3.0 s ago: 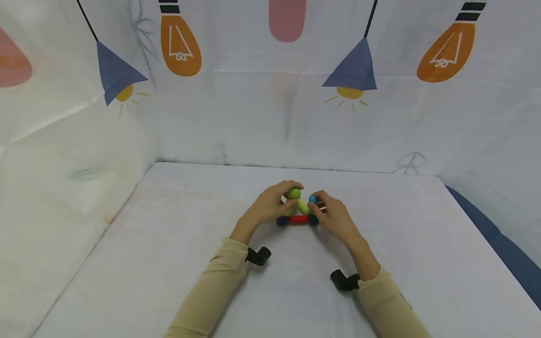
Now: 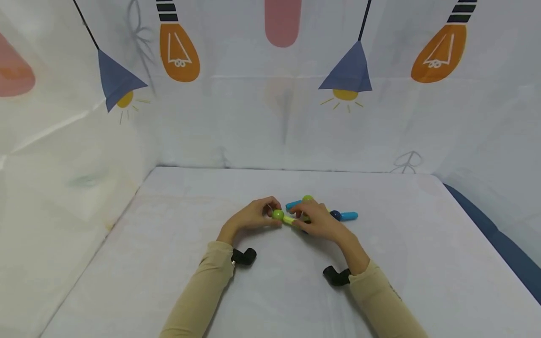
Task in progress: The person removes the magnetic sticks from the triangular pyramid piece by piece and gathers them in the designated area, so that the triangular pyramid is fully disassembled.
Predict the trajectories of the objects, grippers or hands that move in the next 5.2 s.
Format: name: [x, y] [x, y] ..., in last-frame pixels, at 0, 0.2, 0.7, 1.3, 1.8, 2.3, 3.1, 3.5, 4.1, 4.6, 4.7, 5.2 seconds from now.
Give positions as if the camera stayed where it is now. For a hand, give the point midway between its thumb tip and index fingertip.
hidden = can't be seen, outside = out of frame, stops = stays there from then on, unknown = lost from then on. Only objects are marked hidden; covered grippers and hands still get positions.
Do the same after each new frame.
green ball: [278, 215] [276, 214] [269, 194] [274, 184] stops
green ball: [308, 199] [307, 200] [308, 201] [308, 201] [308, 201] [308, 201] [308, 201] [308, 201] [308, 201] [307, 202] [307, 203] [303, 210]
dark blue ball: [305, 224] [304, 222] [305, 224] [305, 224] [305, 223] [306, 223] [306, 223] [306, 224] [307, 225] [307, 230] [307, 230] [309, 240]
lime green magnetic stick: [289, 221] [290, 220] [291, 223] [291, 224] [291, 223] [292, 223] [291, 224] [272, 210] [246, 197] stops
light blue magnetic stick: [293, 205] [293, 205] [294, 206] [294, 206] [294, 206] [294, 206] [294, 206] [294, 206] [294, 206] [294, 206] [294, 206] [292, 216]
left hand: [281, 219] [279, 218] [272, 195] [275, 184] [274, 208] [291, 226] [290, 228] [270, 213] [244, 198] [252, 197] [258, 196] [293, 218]
right hand: [293, 220] [290, 224] [290, 227] [290, 228] [291, 227] [292, 227] [294, 228] [295, 229] [294, 231] [305, 205] [309, 204] [306, 211]

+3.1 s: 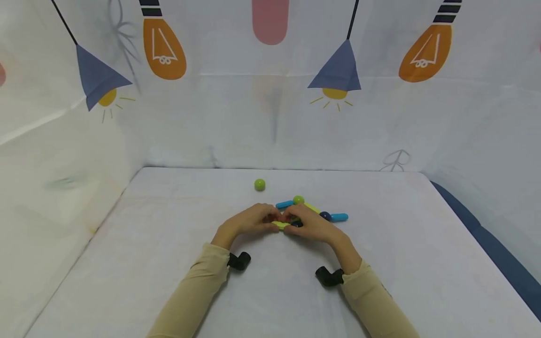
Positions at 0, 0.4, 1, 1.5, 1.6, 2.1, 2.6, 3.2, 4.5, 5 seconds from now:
green ball: [298, 200] [298, 200] [298, 200] [297, 202] [297, 203] [294, 210] [293, 211] [292, 212] [289, 215] [286, 216]
dark blue ball: [297, 223] [297, 224] [297, 225] [298, 230] [298, 230] [300, 240] [300, 241] [301, 242] [298, 244] [296, 248]
lime green magnetic stick: [281, 224] [262, 211] [236, 198] stops
lime green magnetic stick: hidden hidden hidden [297, 216] [297, 216] [296, 225] [297, 226] [296, 226] [293, 228] [290, 231]
lime green magnetic stick: [312, 208] [312, 208] [312, 208] [312, 208] [312, 208] hidden hidden hidden [302, 217] [298, 219]
light blue magnetic stick: [285, 205] [285, 205] [285, 205] [285, 205] [285, 205] [282, 216] [280, 216] [255, 206] [235, 204] [235, 204]
red magnetic stick: hidden hidden hidden [307, 227] [307, 227] [309, 233] [309, 234] [310, 234] [308, 237] [306, 238]
left hand: [280, 229] [260, 213] [233, 198] [241, 197] [248, 196] [283, 218] [281, 219] [255, 209] [271, 204] [288, 220]
right hand: [284, 229] [285, 229] [285, 231] [296, 205] [300, 203] [296, 211] [295, 212] [295, 212] [297, 219] [295, 221]

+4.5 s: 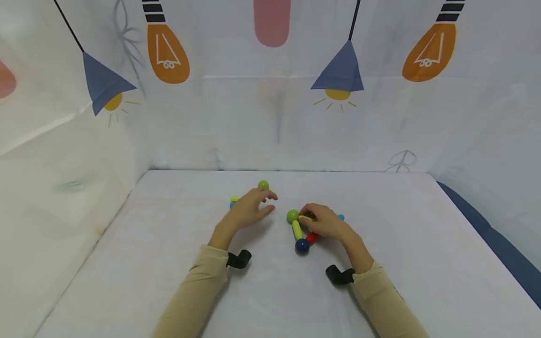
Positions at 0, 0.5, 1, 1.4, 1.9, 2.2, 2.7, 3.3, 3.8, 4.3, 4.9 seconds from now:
green ball: [292, 217] [289, 218] [283, 219] [283, 216] [263, 191] [248, 188] stops
dark blue ball: [302, 246] [300, 250] [301, 247] [298, 246] [301, 250] [300, 250] [299, 250] [298, 241] [294, 235] [292, 231] [294, 229]
lime green magnetic stick: [297, 230] [294, 233] [291, 232] [289, 228] [286, 235] [285, 236] [283, 236] [286, 235] [281, 231] [279, 231] [244, 213]
light blue magnetic stick: [341, 217] [337, 218] [340, 216] [337, 221] [333, 218] [330, 217] [330, 217] [331, 217] [336, 222] [336, 223] [340, 224]
red magnetic stick: [312, 238] [309, 240] [311, 237] hidden hidden hidden hidden [305, 235] [304, 231] stops
left hand: [275, 206] [291, 222] [285, 222] [284, 218] [264, 195] [250, 188] [250, 186] [281, 221] [281, 237] [276, 238] [242, 216]
right hand: [301, 221] [298, 223] [298, 219] [290, 236] [286, 241] [285, 241] [285, 240] [289, 242] [289, 239] stops

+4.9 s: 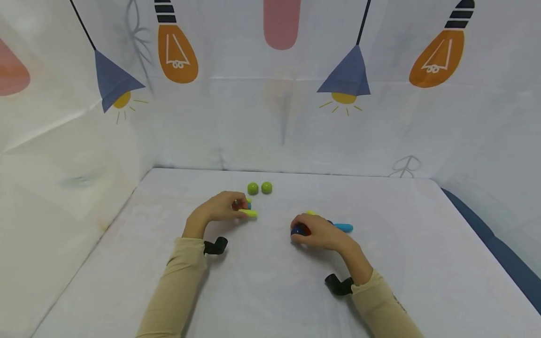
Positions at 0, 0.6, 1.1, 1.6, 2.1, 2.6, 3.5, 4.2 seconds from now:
dark blue ball: [298, 231] [297, 234] [294, 233] [294, 231] [279, 213] [240, 183] [239, 188] [239, 188]
dark blue ball: [330, 223] hidden hidden hidden hidden hidden hidden [311, 233]
lime green magnetic stick: [311, 213] [309, 213] [307, 213] [310, 213] [306, 216] [305, 215] [295, 219] [298, 223]
red magnetic stick: [308, 232] [312, 230] [308, 229] [309, 229] [306, 231] [304, 232] [297, 235] [298, 240]
left hand: [245, 217] [238, 214] [274, 218] [298, 237] [282, 216] [241, 184] [237, 184] [294, 220]
right hand: [293, 237] [305, 236] [302, 235] [301, 235] [299, 239] [297, 240] [290, 241] [310, 233]

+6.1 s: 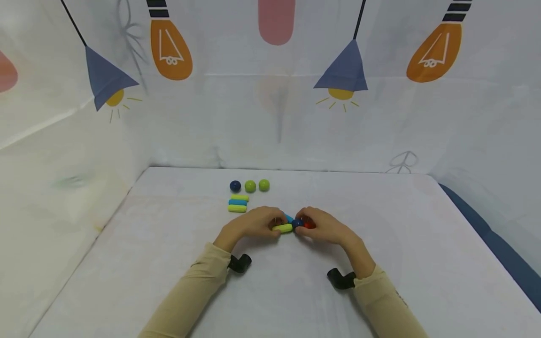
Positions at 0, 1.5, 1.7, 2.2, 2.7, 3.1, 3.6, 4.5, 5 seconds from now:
lime green magnetic stick: [283, 228] [241, 215] stops
light blue magnetic stick: [288, 219] [288, 219] [287, 219] [285, 226] [284, 227] [278, 228] [262, 220] [241, 220] [242, 220]
left hand: [282, 233] [234, 218] [248, 214] [286, 229] [286, 231] [280, 234] [262, 226] [238, 223] [243, 221]
right hand: [297, 229] [301, 229] [301, 229] [297, 234] [297, 234] [297, 234] [297, 234] [298, 234] [307, 236]

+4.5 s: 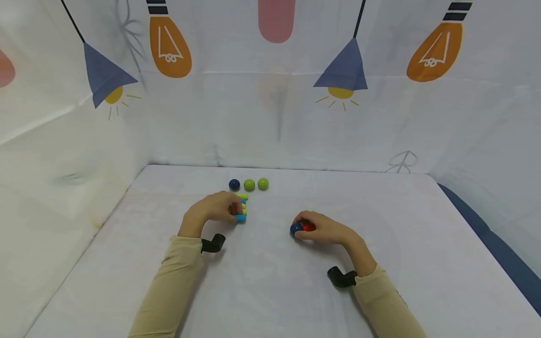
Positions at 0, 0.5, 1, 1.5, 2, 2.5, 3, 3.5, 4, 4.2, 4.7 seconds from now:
dark blue ball: [296, 229] [297, 230] [293, 230] [290, 228] [283, 202] [283, 184] [281, 182] [278, 184] stops
red magnetic stick: [308, 227] [310, 228] [305, 229] [305, 228] [303, 230] [303, 230] [304, 229] [305, 233] [293, 216] [293, 211] [257, 217]
left hand: [236, 221] [242, 220] [294, 229] [295, 232] [288, 205] [287, 186] [284, 183] [282, 187] [291, 211] [294, 214] [255, 220]
right hand: [297, 233] [305, 235] [301, 237] [299, 238] [300, 239] [301, 239] [300, 239] [298, 237] [301, 216] [301, 214] [293, 234]

